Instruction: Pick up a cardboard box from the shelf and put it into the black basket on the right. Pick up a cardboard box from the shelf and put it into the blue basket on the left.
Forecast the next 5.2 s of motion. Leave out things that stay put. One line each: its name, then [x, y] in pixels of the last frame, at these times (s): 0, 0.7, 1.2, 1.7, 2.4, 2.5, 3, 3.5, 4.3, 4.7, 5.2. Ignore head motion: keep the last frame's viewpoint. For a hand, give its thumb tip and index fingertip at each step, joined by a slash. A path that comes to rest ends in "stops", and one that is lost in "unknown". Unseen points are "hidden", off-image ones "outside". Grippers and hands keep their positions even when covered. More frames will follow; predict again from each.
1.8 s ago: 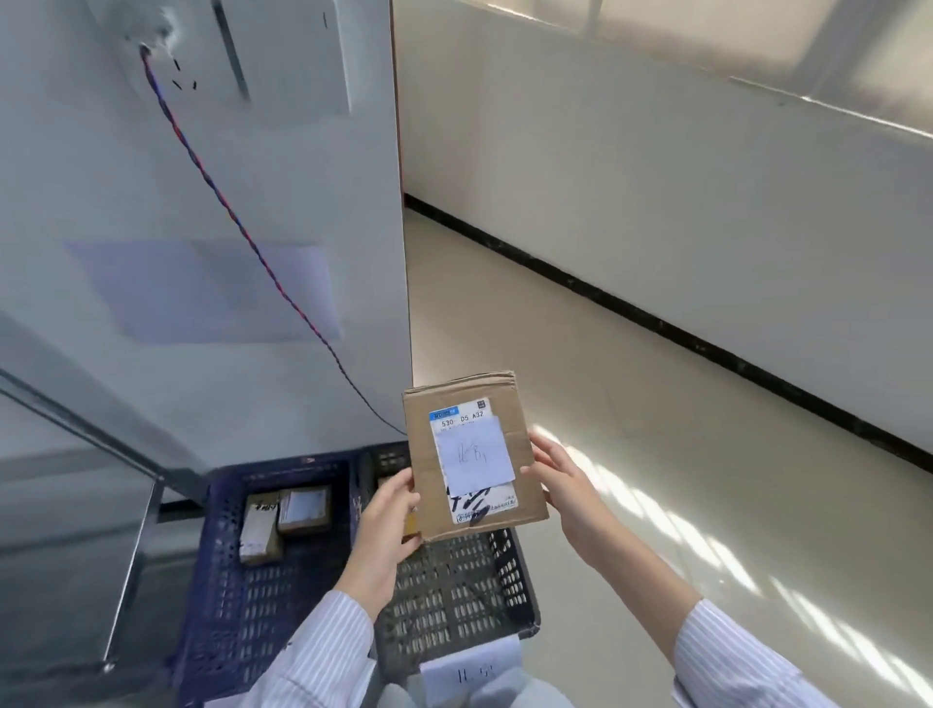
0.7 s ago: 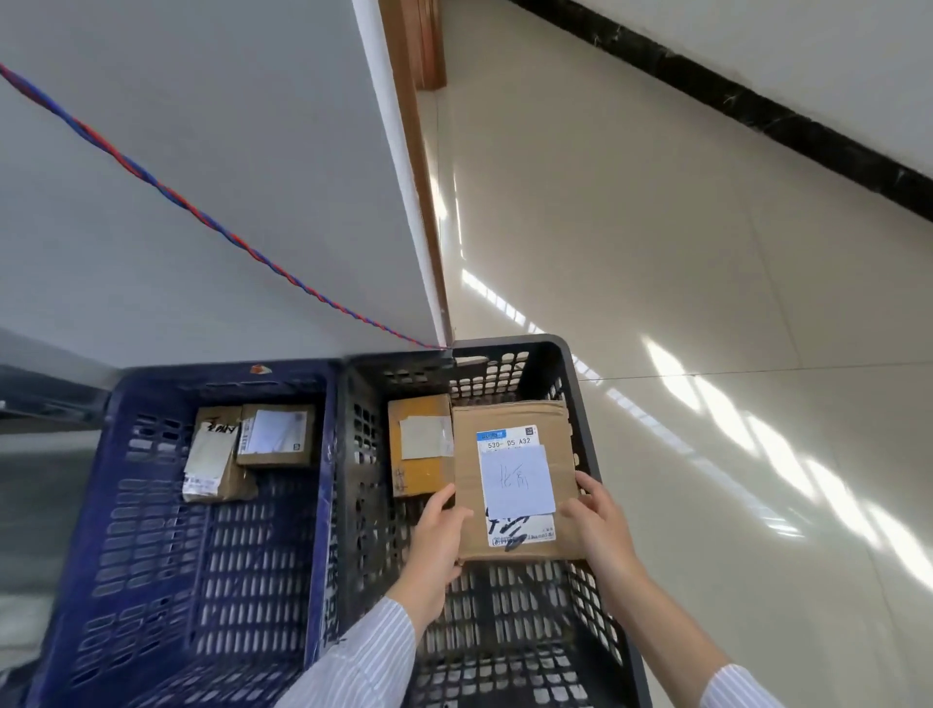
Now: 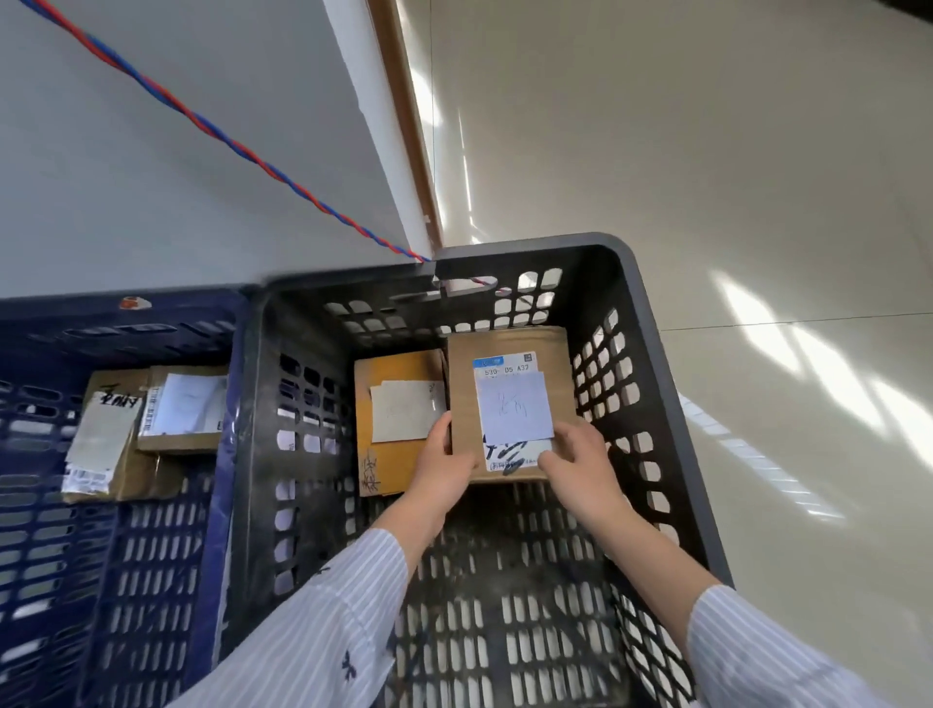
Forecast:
left hand: [477, 447]/[458, 404] [484, 456]/[488, 398] [469, 464]/[490, 403] [460, 467]/[477, 408] [460, 464]/[468, 398] [446, 452]/[455, 382] [387, 358]/[399, 235] unknown
right hand: [538, 449]/[542, 419] [518, 450]/[509, 392] [525, 471]/[509, 403] [515, 467]/[510, 406] [522, 445]/[520, 392] [515, 442]/[522, 382] [506, 276]/[573, 104] unknown

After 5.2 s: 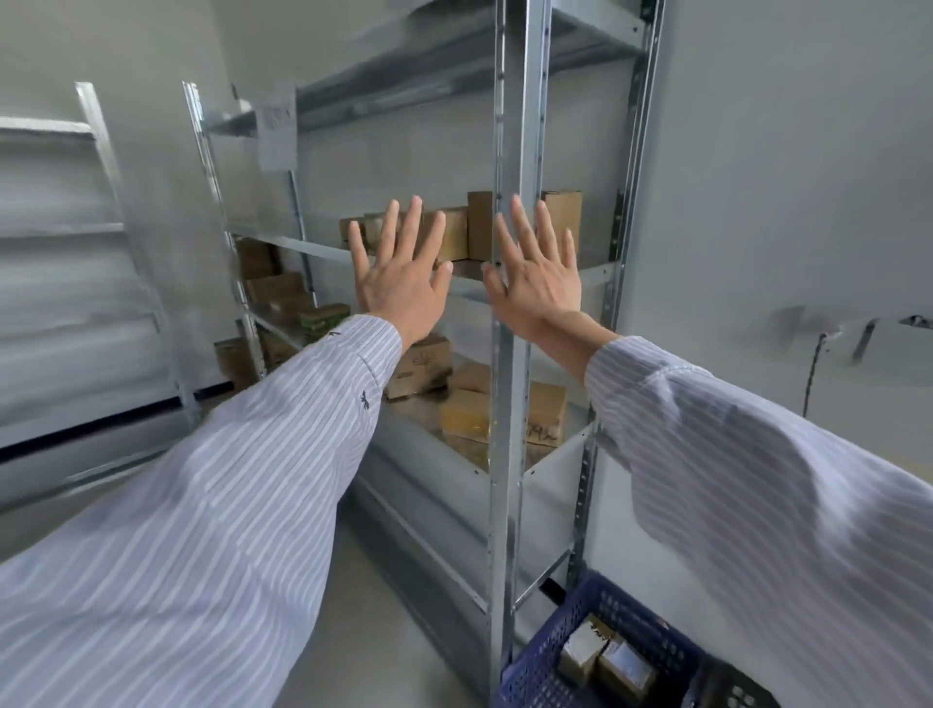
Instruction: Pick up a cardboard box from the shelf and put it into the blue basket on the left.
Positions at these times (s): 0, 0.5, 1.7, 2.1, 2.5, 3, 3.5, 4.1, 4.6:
small cardboard box with dark tape and white note: [351, 232] [351, 232] [351, 232] [351, 232] [351, 232] [351, 232] [351, 226] [338, 205] [323, 202]
left hand: [446, 256]/[437, 207] [262, 228]/[253, 177] [286, 208]/[279, 181] [305, 211]/[303, 187] [309, 206]/[312, 186] [335, 206]/[340, 194] [361, 213]/[362, 223] [354, 201]/[362, 202] [333, 185]/[353, 195]
right hand: [487, 262]/[499, 209] [301, 222]/[312, 174] [321, 210]/[324, 185] [329, 201]/[333, 180] [338, 189]/[348, 172] [359, 194]/[370, 182] [372, 217]/[393, 224] [361, 209]/[367, 204] [348, 185]/[360, 198]

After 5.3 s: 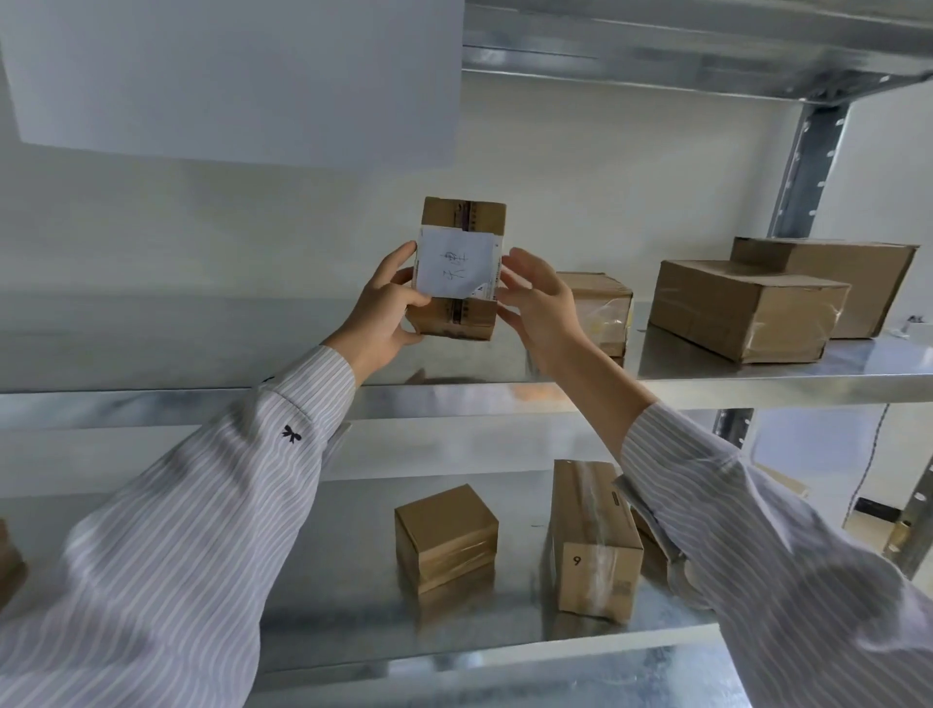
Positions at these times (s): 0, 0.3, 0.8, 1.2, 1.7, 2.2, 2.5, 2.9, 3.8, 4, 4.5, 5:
small cardboard box with dark tape and white note: [458, 269] [459, 278] [468, 300] [499, 337] [554, 368] [659, 409] [743, 441] outside outside outside outside outside
left hand: [426, 304]/[419, 246] [428, 327]/[421, 261] [444, 346]/[429, 279] [469, 376]/[463, 321] [518, 409]/[515, 349] [613, 454]/[613, 385] [687, 486]/[692, 414] [891, 564]/[894, 477] outside outside outside outside
right hand: [496, 300]/[504, 259] [480, 299]/[499, 269] [486, 348]/[508, 284] [529, 385]/[546, 317] [584, 419]/[601, 352] [687, 473]/[710, 403] [769, 510]/[795, 442] outside outside outside outside outside

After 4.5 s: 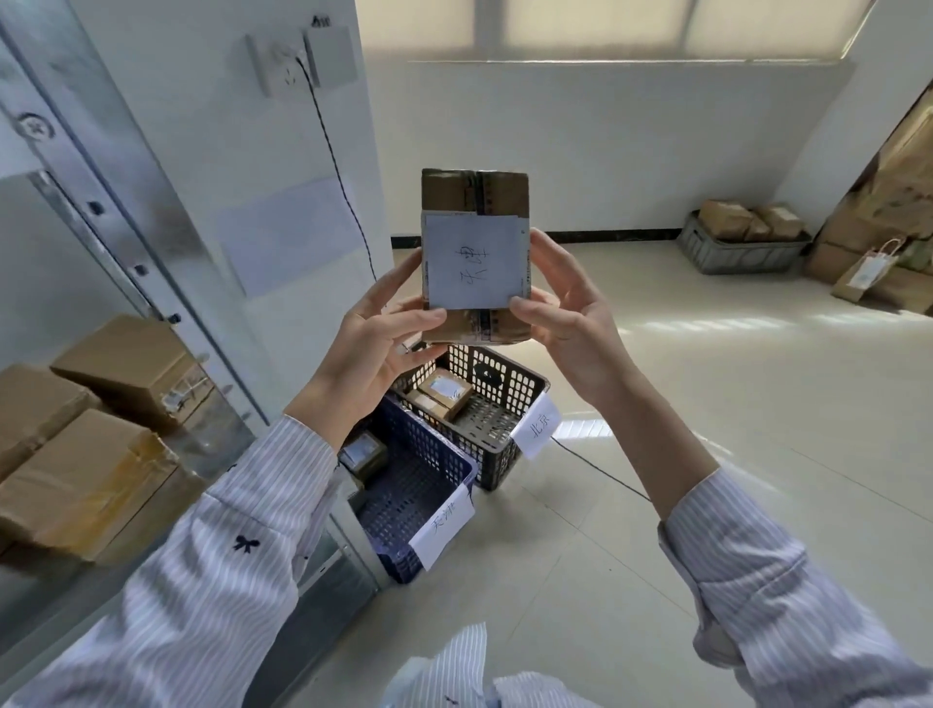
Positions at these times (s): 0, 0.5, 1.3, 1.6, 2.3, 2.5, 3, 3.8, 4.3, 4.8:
small cardboard box with dark tape and white note: [475, 257] [412, 233] [372, 270] [368, 320] [382, 416] [391, 437] [397, 462] [380, 475] stops
left hand: [449, 322]/[433, 246] [404, 273]/[383, 227] [366, 286]/[354, 271] [351, 332]/[347, 328] [376, 423]/[358, 428] [383, 447]/[371, 447] [390, 476]/[380, 480] [378, 491]/[367, 500] [385, 494]/[374, 472] [388, 495]/[375, 474]
right hand: [509, 307]/[520, 237] [445, 254]/[439, 211] [398, 276]/[381, 237] [383, 327]/[378, 299] [396, 414]/[402, 408] [405, 437]/[411, 432] [411, 456]/[414, 451] [392, 474]/[396, 460] [404, 475]/[381, 467] [403, 473]/[379, 468]

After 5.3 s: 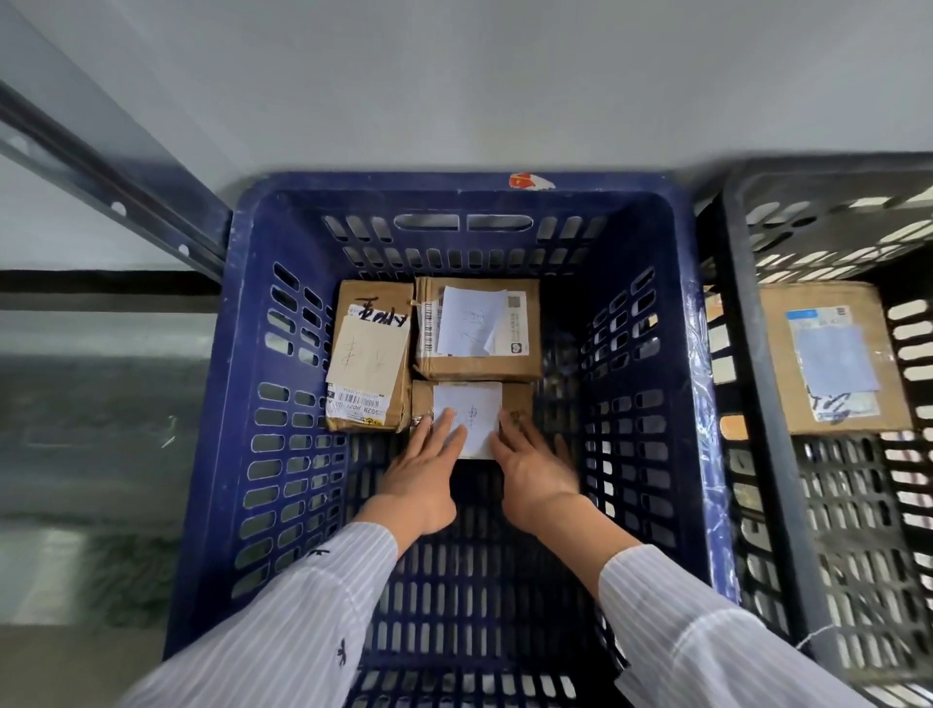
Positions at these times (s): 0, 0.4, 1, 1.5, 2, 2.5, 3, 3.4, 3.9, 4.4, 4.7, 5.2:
left hand: [430, 486]/[462, 415] [423, 473]/[443, 382] unknown
right hand: [515, 480]/[488, 422] [555, 494]/[514, 402] unknown

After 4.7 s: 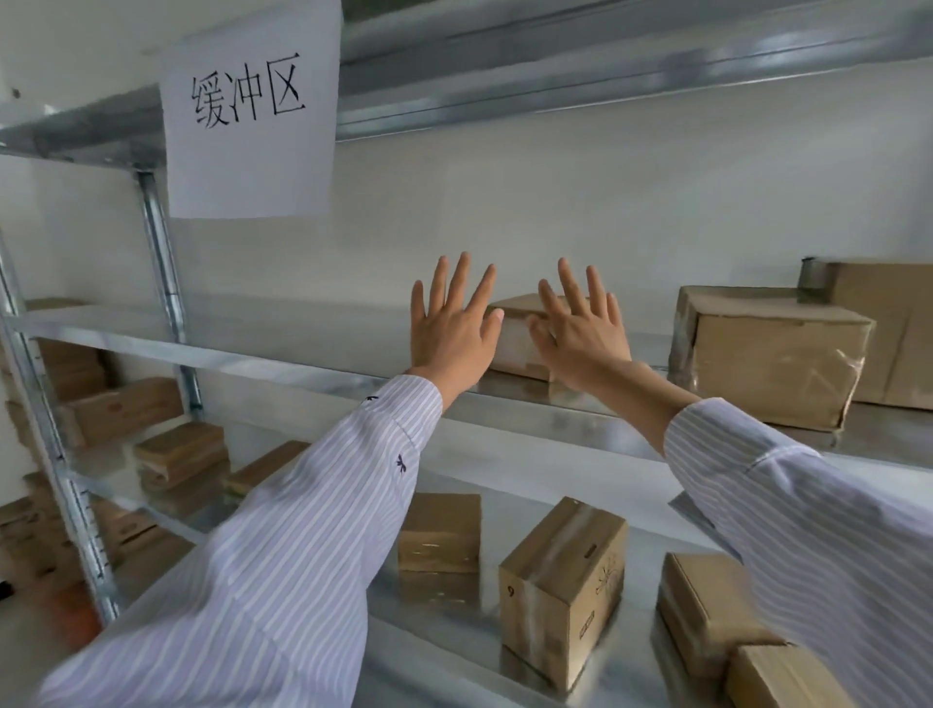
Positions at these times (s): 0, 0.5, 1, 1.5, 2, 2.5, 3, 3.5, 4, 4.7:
cardboard box with clear tape and barcode label: [526, 336] [527, 333] [525, 286] [520, 306] [525, 291] [511, 294] [522, 305] [522, 316] [560, 387] outside
left hand: [494, 305]/[489, 261] [496, 282]/[488, 271] [488, 302]/[496, 281] [459, 270]/[486, 297] [490, 282]/[470, 246] [481, 319]/[479, 267] [500, 319]/[491, 277] [497, 332]/[495, 280] [501, 410]/[522, 330] outside/[833, 547]
right hand: [531, 314]/[543, 276] [567, 301]/[559, 313] [562, 300]/[568, 286] [592, 263]/[566, 302] [560, 330]/[569, 267] [539, 316]/[558, 258] [505, 328]/[591, 266] [534, 336]/[592, 274] [586, 432]/[644, 350] outside

